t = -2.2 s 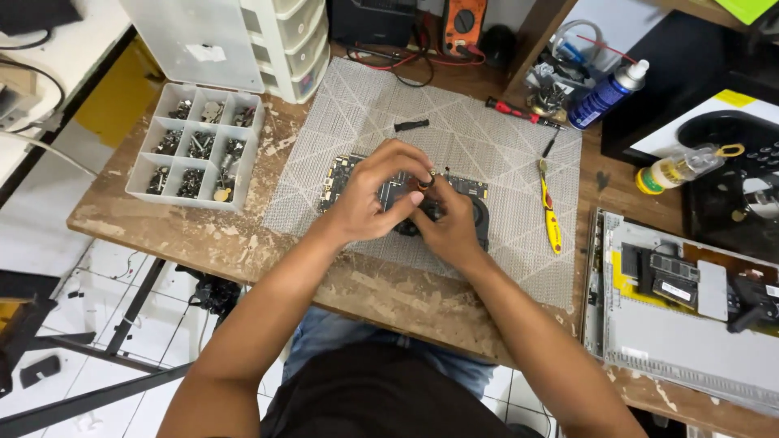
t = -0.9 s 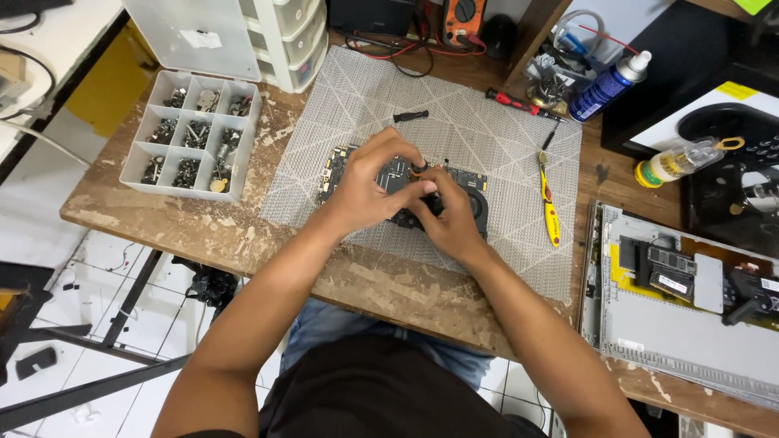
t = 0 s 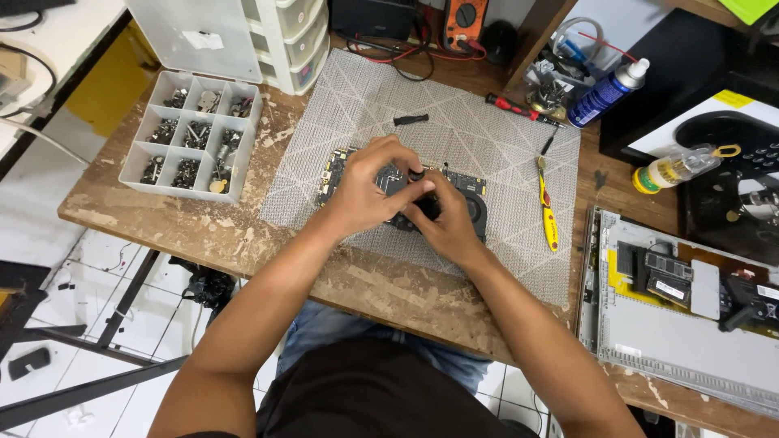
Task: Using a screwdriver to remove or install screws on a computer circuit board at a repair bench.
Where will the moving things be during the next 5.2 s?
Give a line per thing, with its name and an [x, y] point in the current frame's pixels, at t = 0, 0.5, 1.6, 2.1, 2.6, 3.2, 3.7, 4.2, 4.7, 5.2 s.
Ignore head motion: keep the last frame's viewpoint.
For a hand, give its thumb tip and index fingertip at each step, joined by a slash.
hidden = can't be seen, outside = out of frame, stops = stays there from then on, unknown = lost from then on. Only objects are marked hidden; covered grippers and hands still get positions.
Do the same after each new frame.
orange and black precision screwdriver: [415, 178] [453, 158] [428, 152] [419, 139] [432, 147] stops
left hand: [430, 185]/[424, 172] [407, 157]/[421, 150] [416, 161]/[424, 162] [417, 142]/[435, 127] [438, 140]/[446, 127] [433, 150]/[433, 134] stops
right hand: [402, 200]/[406, 191] [440, 173]/[444, 165] [417, 164]/[428, 159] [408, 160]/[416, 158] [408, 162]/[418, 152] [406, 162]/[409, 157] [415, 166]/[416, 162] stops

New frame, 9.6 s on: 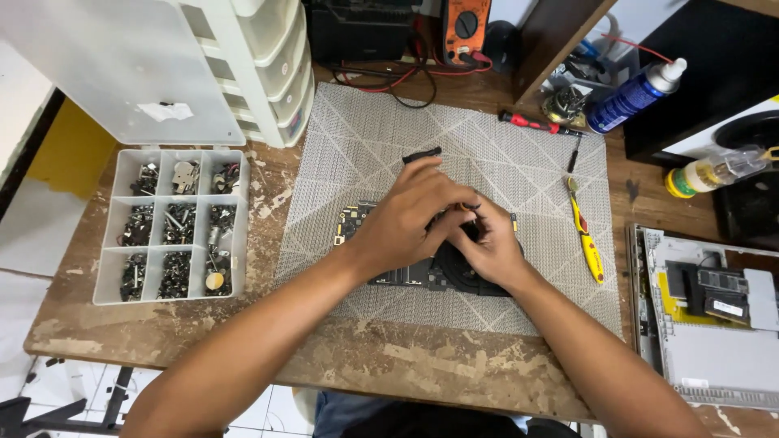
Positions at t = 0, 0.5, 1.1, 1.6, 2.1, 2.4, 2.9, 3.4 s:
right hand: [444, 219]/[443, 210] [448, 219]/[443, 217] [442, 223]/[443, 222] [451, 217]/[447, 226] [456, 216]/[450, 224] [449, 215]/[451, 215] stops

